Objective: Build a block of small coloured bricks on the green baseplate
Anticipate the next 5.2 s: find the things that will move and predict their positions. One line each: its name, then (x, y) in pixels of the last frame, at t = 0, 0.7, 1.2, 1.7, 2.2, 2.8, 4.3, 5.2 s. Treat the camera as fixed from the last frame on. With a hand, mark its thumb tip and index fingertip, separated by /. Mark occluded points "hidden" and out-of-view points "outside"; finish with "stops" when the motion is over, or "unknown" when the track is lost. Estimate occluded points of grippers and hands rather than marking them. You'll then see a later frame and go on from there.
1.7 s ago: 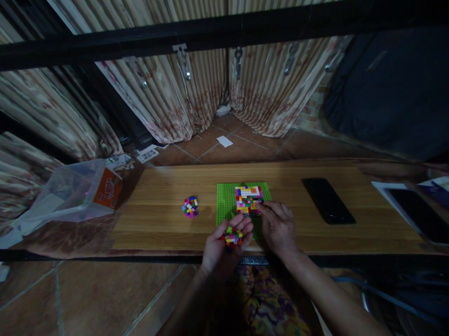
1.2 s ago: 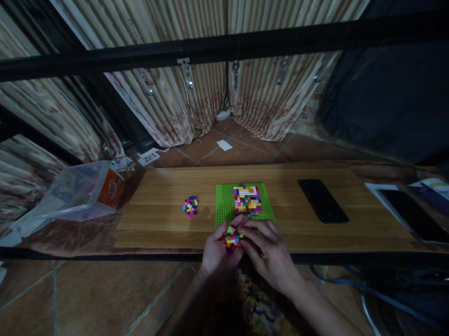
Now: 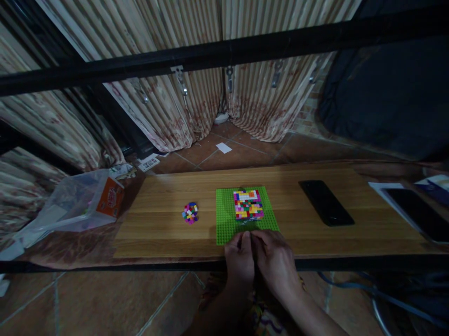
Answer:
small dark green brick: hidden (241, 231) (242, 230) (245, 233) (246, 232) (249, 237) (260, 211) (261, 209)
left hand: (249, 233)/(254, 242) (241, 225)/(244, 230) (241, 225)/(244, 230) (245, 228)/(247, 232) (248, 231)/(248, 239) (246, 231)/(251, 246) (242, 235)/(247, 232) (242, 235)/(247, 232)
right hand: (256, 238)/(250, 237) (268, 212)/(264, 210) (263, 208)/(262, 205) (260, 206)/(260, 205) (253, 237)/(247, 229) (254, 237)/(250, 239) (262, 211)/(262, 207) (264, 210)/(263, 208)

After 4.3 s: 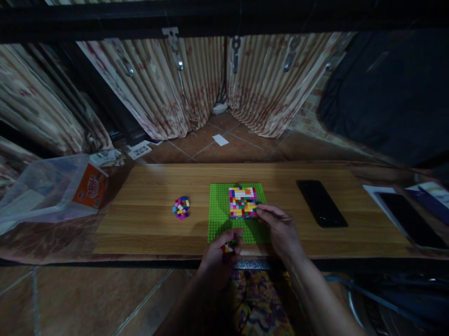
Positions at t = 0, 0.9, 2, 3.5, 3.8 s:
right hand: (259, 211)/(258, 206) (260, 209)/(259, 207) (244, 243)/(236, 234) (255, 209)/(255, 208) (275, 210)/(277, 199)

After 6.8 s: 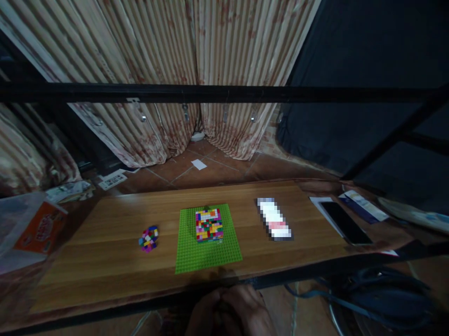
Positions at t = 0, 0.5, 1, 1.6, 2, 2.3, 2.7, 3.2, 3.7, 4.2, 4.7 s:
small yellow brick: hidden hidden hidden (210, 292) (212, 280) (211, 281) (210, 281) (216, 264) (221, 249) (217, 228) (217, 223)
left hand: (230, 301)/(233, 300) (215, 314)/(217, 312) unknown
right hand: (228, 313)/(219, 302) (214, 304)/(208, 312) (209, 294)/(210, 294) (208, 295)/(208, 293) (212, 286)/(214, 285) (215, 282)/(214, 282) (210, 283)/(208, 279) (210, 285)/(210, 291) (222, 253)/(221, 251) (218, 232)/(217, 231) (218, 227)/(221, 224)

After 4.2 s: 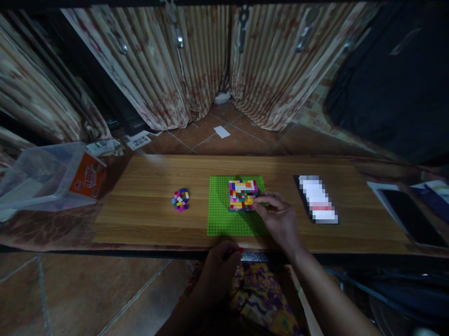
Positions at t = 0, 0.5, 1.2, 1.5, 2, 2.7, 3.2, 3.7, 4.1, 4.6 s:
small red brick: (241, 250) (241, 250) (237, 244) (236, 240) (237, 241) (241, 241) (247, 202) (248, 199) hidden hidden
small lime green brick: hidden hidden hidden hidden hidden (238, 246) hidden hidden hidden (228, 237)
left hand: (241, 254)/(241, 259) (241, 254)/(242, 259) (240, 246)/(238, 249) (239, 242)/(239, 246) (241, 247)/(240, 251) (240, 247)/(240, 251) (236, 246)/(234, 250) (234, 242)/(231, 244) (226, 236)/(224, 238) (227, 238)/(226, 237)
right hand: (255, 204)/(254, 203) (256, 199)/(258, 196) (257, 199)/(258, 195) (251, 227)/(246, 225) (239, 242)/(237, 244) (245, 238)/(241, 240) (251, 205)/(249, 203) (252, 204)/(249, 202) (253, 212)/(249, 204) (237, 240)/(231, 232)

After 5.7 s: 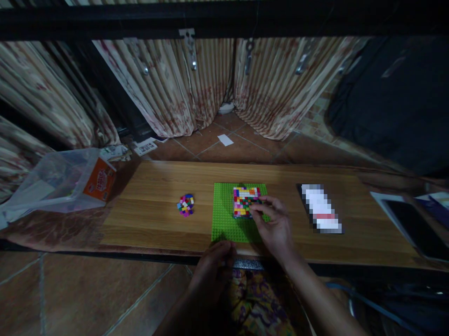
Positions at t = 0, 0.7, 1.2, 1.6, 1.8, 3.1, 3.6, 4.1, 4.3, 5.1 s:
small yellow brick: hidden hidden (221, 252) (227, 252) (232, 250) (239, 207) (242, 206) hidden hidden hidden
left hand: (232, 243)/(233, 247) (221, 233)/(226, 232) (222, 233)/(233, 229) (228, 237)/(237, 235) (226, 238)/(232, 241) (233, 243)/(231, 251) (234, 243)/(230, 251) (229, 238)/(230, 241) (228, 237)/(231, 242) (235, 245)/(232, 253)
right hand: (254, 210)/(250, 208) (256, 221)/(249, 212) (236, 259)/(229, 246) (235, 255)/(228, 250) (239, 254)/(231, 250) (246, 212)/(239, 209) (248, 211)/(243, 209) (251, 219)/(241, 208) (249, 230)/(241, 215) (237, 248)/(232, 246)

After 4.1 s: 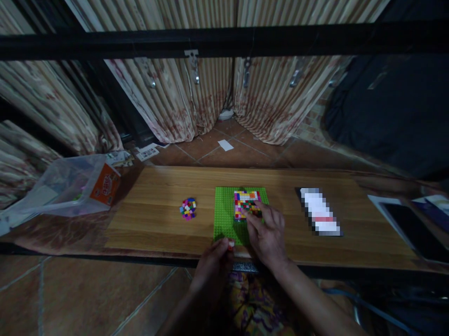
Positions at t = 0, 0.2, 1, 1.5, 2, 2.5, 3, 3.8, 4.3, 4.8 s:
small white brick: (232, 244) (231, 245) (237, 247) (249, 228) (239, 210) (239, 211) (240, 210) hidden hidden hidden
left hand: (231, 240)/(232, 243) (230, 239)/(233, 245) (236, 247)/(234, 255) (228, 244)/(225, 250) (226, 244)/(224, 251) (226, 244)/(223, 251) (227, 245)/(225, 251) (227, 246)/(227, 263) (230, 244)/(232, 256) (232, 244)/(233, 254)
right hand: (252, 222)/(241, 211) (250, 233)/(242, 218) (239, 250)/(233, 248) (253, 235)/(244, 230) (242, 214)/(237, 211) (243, 214)/(238, 212) (244, 214)/(238, 212) (231, 253)/(221, 252) (235, 249)/(230, 245) (238, 244)/(232, 243)

